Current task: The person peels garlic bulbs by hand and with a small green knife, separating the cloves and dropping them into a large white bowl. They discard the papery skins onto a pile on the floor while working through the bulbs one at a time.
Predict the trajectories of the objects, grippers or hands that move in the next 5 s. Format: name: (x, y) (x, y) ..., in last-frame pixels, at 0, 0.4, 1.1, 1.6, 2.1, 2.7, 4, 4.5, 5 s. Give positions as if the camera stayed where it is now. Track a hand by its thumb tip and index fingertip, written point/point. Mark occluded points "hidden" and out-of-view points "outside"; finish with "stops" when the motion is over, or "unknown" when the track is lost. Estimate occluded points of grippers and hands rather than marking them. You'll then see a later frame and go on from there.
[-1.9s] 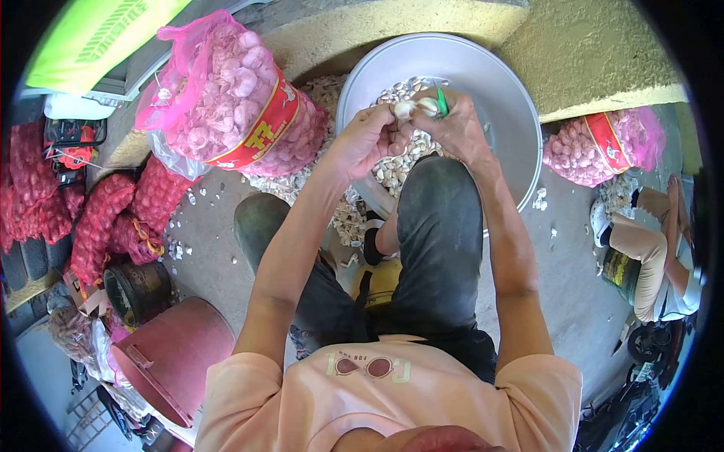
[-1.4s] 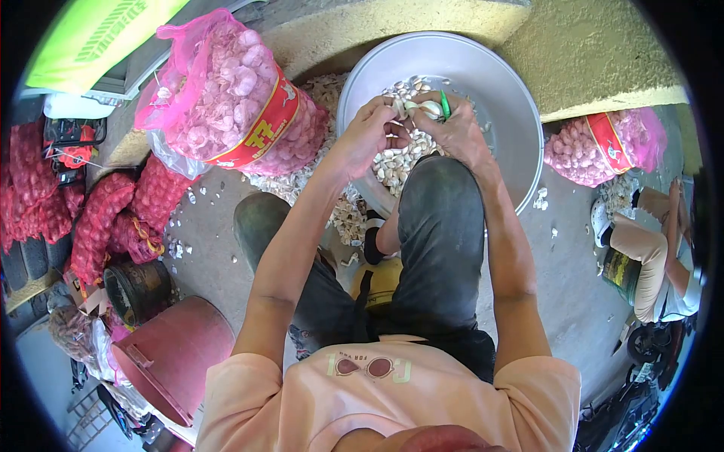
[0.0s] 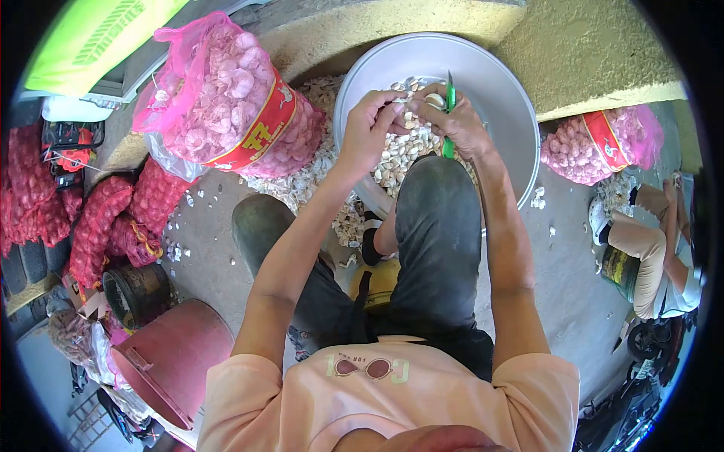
small green knife: (450, 102) (444, 101) (444, 107) (346, 96) (299, 150) (367, 100) (427, 86) (414, 90) (427, 82)
small garlic bulb: hidden hidden hidden hidden hidden (346, 102) (398, 88) (385, 100) (389, 95)
left hand: (402, 107)/(408, 98) (393, 99)/(401, 95) (392, 106)/(400, 110) (396, 128)/(393, 119) (405, 148)/(396, 133) (383, 126)/(379, 110) (393, 119)/(386, 107) (394, 109)/(389, 97) (396, 108)/(386, 92)
right hand: (413, 104)/(414, 106) (407, 102)/(411, 103) (409, 108)/(407, 114) (334, 118)/(349, 106) (307, 168)/(308, 156) (345, 115)/(350, 111) (401, 79)/(401, 88) (389, 88)/(401, 95) (407, 69)/(405, 89)

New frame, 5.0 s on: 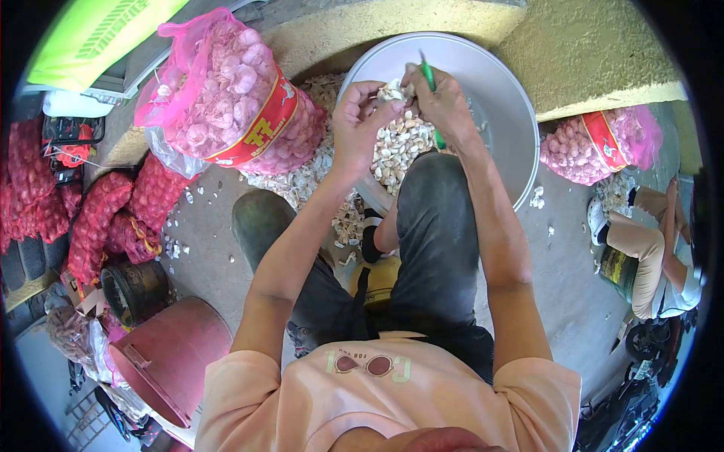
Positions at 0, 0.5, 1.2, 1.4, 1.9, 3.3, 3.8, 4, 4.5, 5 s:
small green knife: (429, 79) (417, 86) (413, 87) (412, 86) (411, 88) (414, 90) (409, 91) (409, 89) stops
left hand: (398, 104)/(388, 88) (394, 100)/(386, 74) (393, 99)/(390, 79) (391, 100)/(391, 85) (394, 99)/(384, 97) (397, 103)/(388, 86) (395, 102)/(386, 87) (398, 104)/(386, 89) (401, 103)/(392, 89) (398, 104)/(386, 87)
right hand: (410, 66)/(407, 86) (389, 82)/(394, 89) (392, 78)/(398, 91) (392, 77)/(397, 94) (390, 81)/(404, 95) (390, 84)/(393, 91) (389, 85)/(391, 91) (389, 86)/(397, 95) (398, 77)/(399, 91) (395, 80)/(395, 89)

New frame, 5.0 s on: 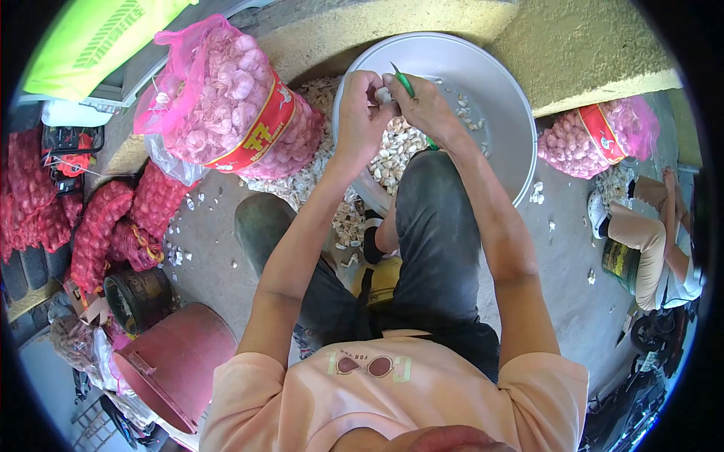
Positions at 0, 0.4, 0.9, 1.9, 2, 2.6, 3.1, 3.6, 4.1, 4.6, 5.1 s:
small green knife: (404, 84) (408, 82) (402, 73) (427, 85) (424, 87) (419, 86) (414, 90) (417, 90) (417, 86) (413, 91) (423, 92)
left hand: (394, 104)/(381, 88) (377, 80)/(400, 86) (387, 89)/(402, 83) (385, 93)/(391, 93) (382, 92)/(389, 92) (391, 92)/(390, 103) (392, 100)/(383, 108) (396, 96)/(392, 112) (399, 96)/(397, 111) (377, 83)/(387, 103) (387, 93)/(387, 108)
right hand: (390, 80)/(391, 90) (384, 80)/(384, 79) (387, 71)/(387, 71) (392, 87)/(399, 82) (389, 94)/(393, 87) (393, 83)/(398, 89) (390, 86)/(391, 97) (392, 84)/(396, 97) (394, 79)/(397, 96) (385, 89)/(391, 100) (392, 84)/(394, 106)

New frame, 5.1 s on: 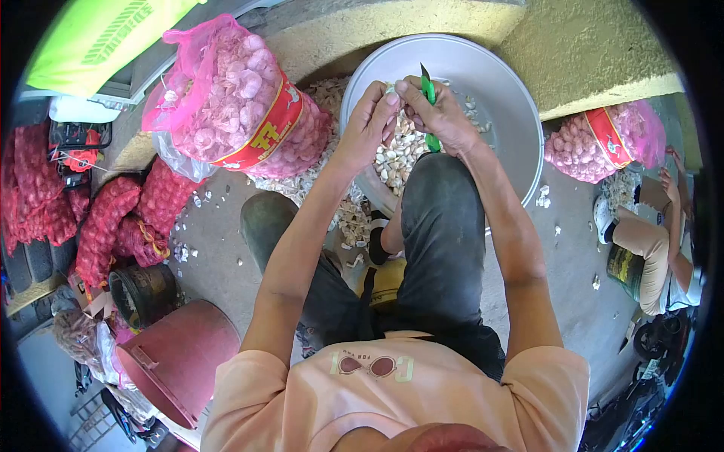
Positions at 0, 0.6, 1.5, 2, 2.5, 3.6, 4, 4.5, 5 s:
small green knife: (429, 94) (426, 88) (412, 81) (436, 82) (422, 84) (424, 84) (431, 80) (404, 95) (321, 121)
small garlic bulb: (391, 92) (392, 92) (384, 85) (382, 85) (381, 85) (381, 85) (396, 90) (351, 73) hidden
left hand: (394, 94)/(393, 109) (395, 97)/(385, 85) (383, 83)/(389, 91) (375, 82)/(385, 84) (381, 85)/(382, 83) (382, 85)/(381, 83) (396, 93)/(397, 88) (348, 75)/(347, 69) (357, 106)/(356, 99)
right hand: (398, 86)/(400, 108) (394, 81)/(400, 102) (385, 79)/(392, 87) (408, 70)/(403, 85) (395, 82)/(397, 82) (395, 85)/(401, 85) (405, 76)/(406, 82) (376, 107)/(379, 107) (307, 140)/(308, 135)

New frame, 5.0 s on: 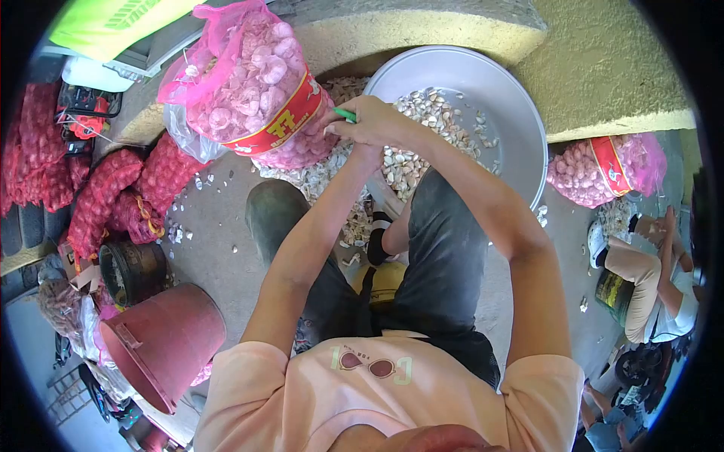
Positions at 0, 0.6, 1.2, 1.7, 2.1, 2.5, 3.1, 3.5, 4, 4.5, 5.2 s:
small green knife: (345, 115) (429, 83) (441, 77) (427, 80) (420, 77) (422, 77) (427, 72) (439, 82) (436, 82) (428, 73) (427, 81)
white garlic piece: hidden (407, 90) (406, 75) (400, 80) (402, 83) (401, 83) (409, 79) (418, 79) (410, 82) (401, 81) (399, 82)
left hand: (379, 106)/(379, 99) (395, 105)/(394, 102) (398, 83)/(399, 74) (395, 76)/(400, 82) (395, 79)/(401, 86) (393, 79)/(400, 85) (400, 78)/(400, 84) (404, 88)/(401, 90) (410, 112)/(399, 95) (405, 87)/(404, 77) (402, 86)/(400, 77)
right hand: (330, 131)/(330, 127) (401, 77)/(399, 83) (405, 80)/(410, 74) (404, 83)/(403, 75) (403, 72)/(402, 74) (403, 74)/(403, 78) (409, 65)/(413, 80) (421, 67)/(413, 87) (410, 74)/(406, 87) (405, 72)/(407, 84) (408, 72)/(416, 90)

